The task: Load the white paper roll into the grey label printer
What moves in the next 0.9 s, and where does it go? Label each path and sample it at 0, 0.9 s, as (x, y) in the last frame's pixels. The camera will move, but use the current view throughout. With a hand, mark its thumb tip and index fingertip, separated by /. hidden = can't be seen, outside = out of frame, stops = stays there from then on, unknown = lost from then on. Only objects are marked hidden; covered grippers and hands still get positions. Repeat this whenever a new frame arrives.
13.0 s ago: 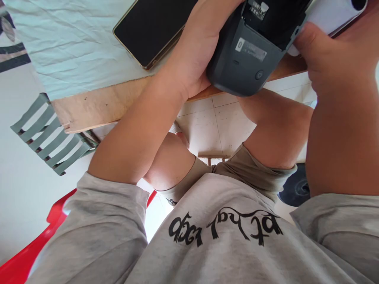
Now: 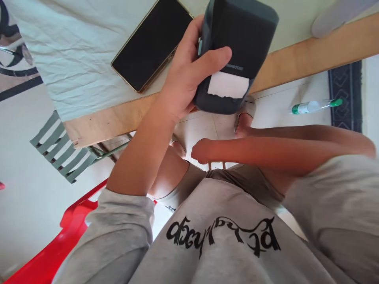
grey label printer: (234, 55) (230, 46)
left hand: (228, 49)/(232, 26) (202, 24)/(225, 24)
right hand: (194, 168)/(202, 155) (271, 57)/(231, 12)

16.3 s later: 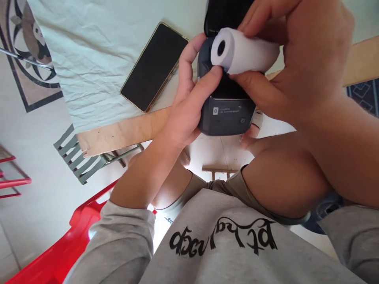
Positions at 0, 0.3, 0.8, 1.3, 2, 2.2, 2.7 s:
grey label printer: (228, 91) (229, 81) (232, 77) (229, 79) (236, 65) (234, 71) (239, 76)
white paper roll: (244, 52) (236, 76) (231, 93) (226, 114) (230, 102) (231, 102) (227, 109)
left hand: (215, 68)/(208, 34) (206, 58)/(217, 36) (229, 91)/(214, 28) unknown
right hand: (263, 69)/(245, 34) (258, 76)/(247, 65) unknown

